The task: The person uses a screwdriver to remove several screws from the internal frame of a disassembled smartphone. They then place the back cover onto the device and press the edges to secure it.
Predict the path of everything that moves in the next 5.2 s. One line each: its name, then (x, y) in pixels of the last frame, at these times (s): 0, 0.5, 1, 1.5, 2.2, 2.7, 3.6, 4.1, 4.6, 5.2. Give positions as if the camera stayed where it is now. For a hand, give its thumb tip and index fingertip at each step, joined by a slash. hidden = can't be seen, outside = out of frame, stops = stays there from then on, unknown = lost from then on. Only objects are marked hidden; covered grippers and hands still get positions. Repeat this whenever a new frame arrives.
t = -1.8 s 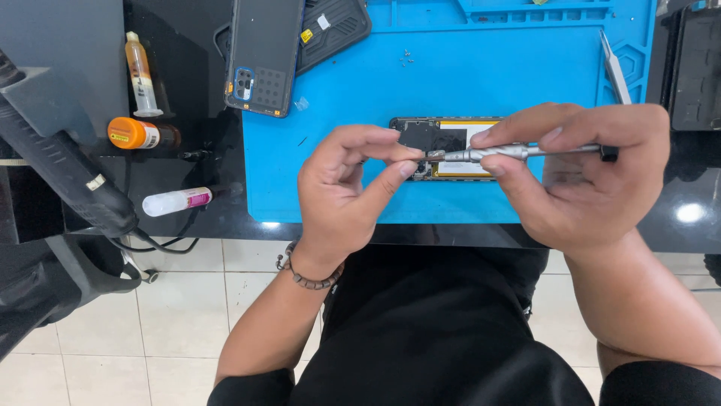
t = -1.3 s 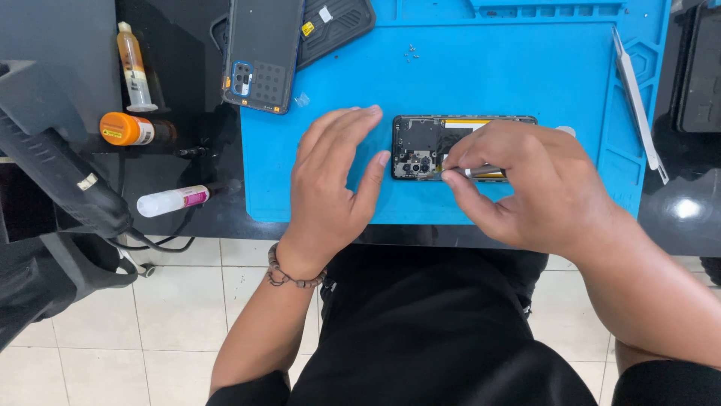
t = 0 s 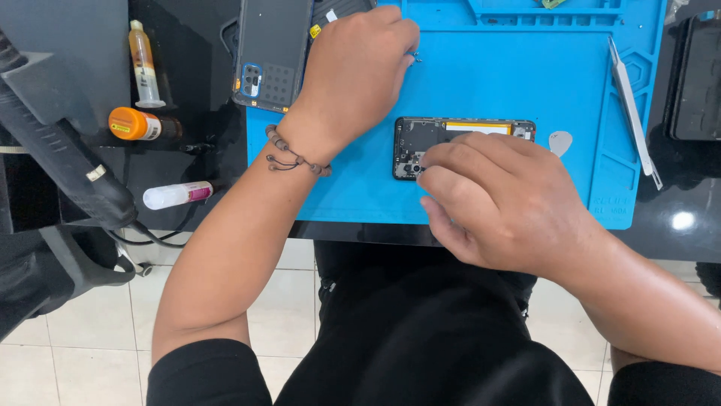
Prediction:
silver precision screwdriver: hidden hidden (566, 125) (557, 145) (544, 158) (499, 164) hidden hidden hidden (479, 167)
left hand: (407, 52)/(397, 59) (388, 48)/(398, 56) (398, 81)/(402, 73) (416, 151)/(405, 116) (429, 153)/(412, 127) (411, 170)/(410, 120) (412, 168)/(413, 118) (413, 169)/(413, 117) (412, 170)/(401, 104) (403, 150)/(404, 99)
right hand: (426, 192)/(433, 179) (418, 183)/(437, 175) (524, 117)/(596, 107) (539, 141)/(615, 124) (516, 168)/(576, 151) (474, 166)/(490, 147) (419, 188)/(454, 168) (440, 172)/(451, 166) (428, 185)/(452, 161) (454, 159)/(468, 153)

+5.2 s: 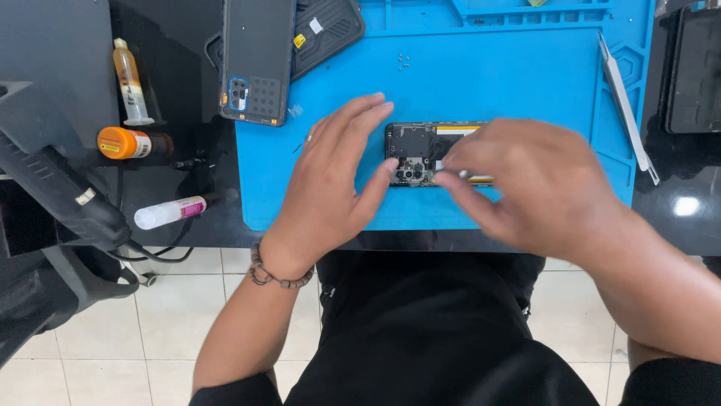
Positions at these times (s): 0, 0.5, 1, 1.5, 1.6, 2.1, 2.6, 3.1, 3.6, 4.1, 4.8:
silver precision screwdriver: (471, 175) (579, 32) (578, 34) (572, 79) (558, 83) (528, 96) (460, 89) (442, 110) (437, 119) (440, 116) (469, 91)
left hand: (394, 160)/(393, 109) (401, 38)/(396, 56) (408, 35)/(403, 45) (409, 102)/(389, 57) (410, 103)/(390, 61) (406, 99)/(384, 68) (393, 132)/(422, 89) (392, 130)/(417, 101) (381, 84)/(379, 73) (392, 51)/(383, 67) (383, 46)/(372, 56)
right hand: (445, 168)/(460, 161) (559, 26)/(598, 18) (562, 27)/(617, 16) (561, 62)/(643, 47) (550, 68)/(628, 51) (510, 99)/(578, 93) (445, 106)/(460, 79) (432, 117)/(447, 99) (405, 129)/(438, 102) (431, 113)/(434, 101) (440, 96)/(462, 72)

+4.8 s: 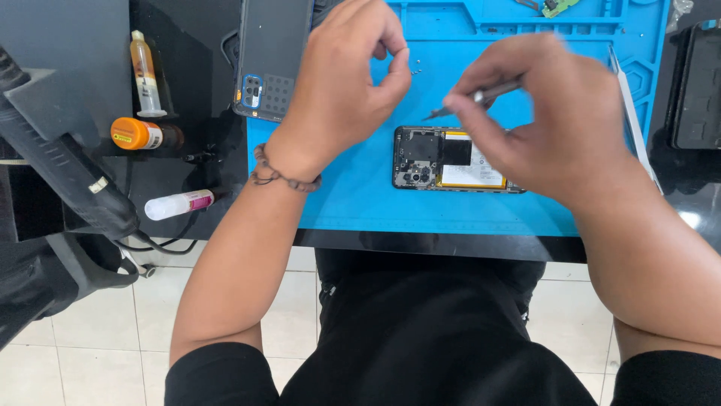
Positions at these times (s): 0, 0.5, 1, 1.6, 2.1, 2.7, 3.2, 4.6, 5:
silver precision screwdriver: (482, 97) (566, 35) (557, 37) (557, 51) (480, 140) (454, 149) hidden (568, 47) (552, 56)
left hand: (399, 49)/(388, 58) (412, 55)/(401, 2) (414, 56)/(400, 7) (441, 79)/(434, 32) (408, 50)/(402, 44) (406, 55)/(396, 52) (409, 74)/(399, 69) (415, 55)/(408, 14) (416, 54)/(408, 17)
right hand: (453, 100)/(476, 77) (550, 22)/(632, 6) (542, 23)/(624, 9) (523, 38)/(601, 29) (462, 139)/(480, 134) (450, 150)/(467, 146) (430, 168)/(463, 151) (558, 33)/(623, 29) (531, 54)/(603, 42)

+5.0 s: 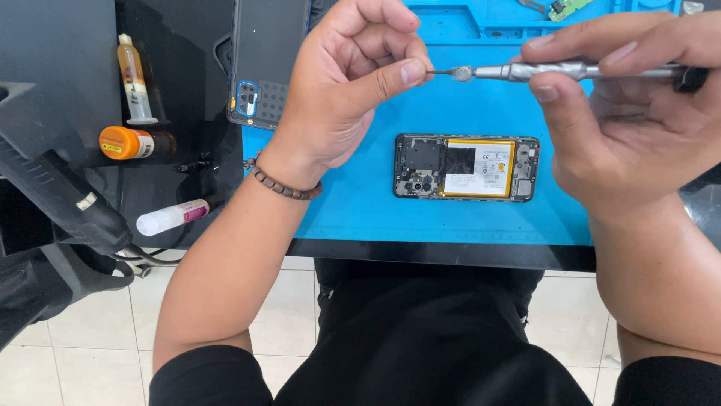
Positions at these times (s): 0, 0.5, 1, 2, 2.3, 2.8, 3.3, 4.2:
silver precision screwdriver: (563, 72) (552, 71) (449, 114) (430, 126) (428, 129) (422, 132) (424, 126) (528, 53)
left hand: (419, 67)/(410, 28) (434, 87)/(426, 41) (378, 40)/(367, 39) (405, 54)/(392, 71) (403, 50)/(396, 68) (375, 29)/(377, 37) (393, 38)/(391, 53) (398, 42)/(402, 56)
right hand: (541, 69)/(618, 60) (518, 72)/(599, 51) (428, 127)/(444, 99) (415, 124)/(431, 112) (413, 125)/(424, 115) (394, 141)/(413, 111) (402, 124)/(419, 108) (501, 64)/(586, 51)

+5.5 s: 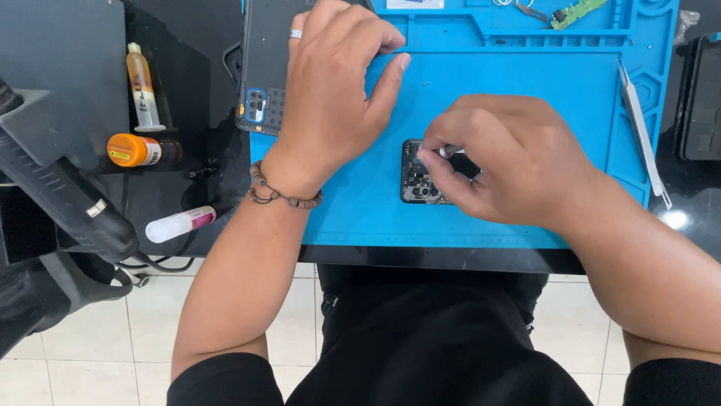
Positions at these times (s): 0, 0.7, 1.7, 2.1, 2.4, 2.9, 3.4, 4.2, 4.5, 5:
silver precision screwdriver: (447, 151) (437, 167) (427, 167) (426, 165) (427, 164) (431, 155) (433, 156) (566, 27) (568, 34) (557, 52)
left hand: (400, 56)/(395, 59) (412, 80)/(400, 74) (416, 65)/(408, 80) (414, 68)/(408, 81) (411, 75)/(403, 87) (416, 83)/(420, 67) (427, 70)/(424, 55) (417, 52)/(408, 32) (414, 49)/(405, 30) (427, 59)/(409, 43)
right hand: (422, 153)/(432, 142) (420, 175)/(451, 159) (414, 167)/(429, 151) (418, 161)/(422, 153) (415, 164)/(423, 154) (414, 158)/(428, 147) (417, 156)/(425, 146) (539, 26)/outside (538, 29)/(639, 7) (521, 52)/(607, 35)

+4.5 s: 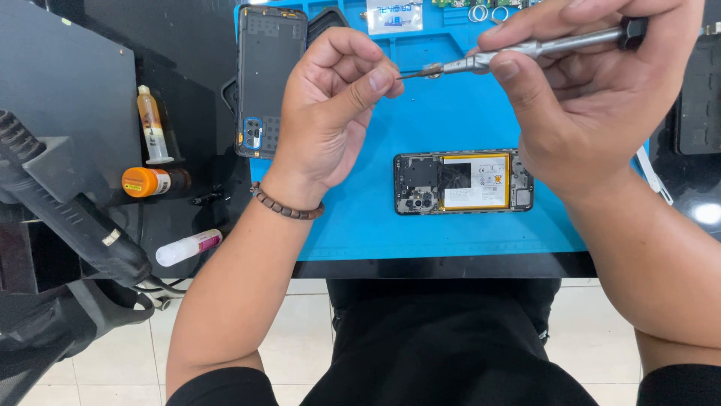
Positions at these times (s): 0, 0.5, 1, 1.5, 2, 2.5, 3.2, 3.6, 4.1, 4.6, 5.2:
silver precision screwdriver: (523, 52) (514, 69) (468, 140) (434, 175) hidden hidden hidden hidden hidden (545, 79) (542, 79)
left hand: (385, 75)/(376, 58) (399, 82)/(381, 69) (364, 60)/(370, 57) (387, 75)/(377, 82) (395, 94)/(391, 89) (414, 100)/(408, 102) (417, 97)/(409, 108) (405, 98)/(398, 106) (399, 97)/(396, 106) (415, 100)/(412, 62) (425, 110)/(416, 74)
right hand: (496, 49)/(582, 24) (482, 71)/(556, 51) (435, 141)/(454, 125) (411, 176)/(418, 169) (402, 202)/(404, 196) (392, 209)/(406, 219) (396, 192)/(403, 201) (387, 191)/(394, 199) (393, 202)/(393, 203) (520, 72)/(588, 38) (525, 77)/(591, 45)

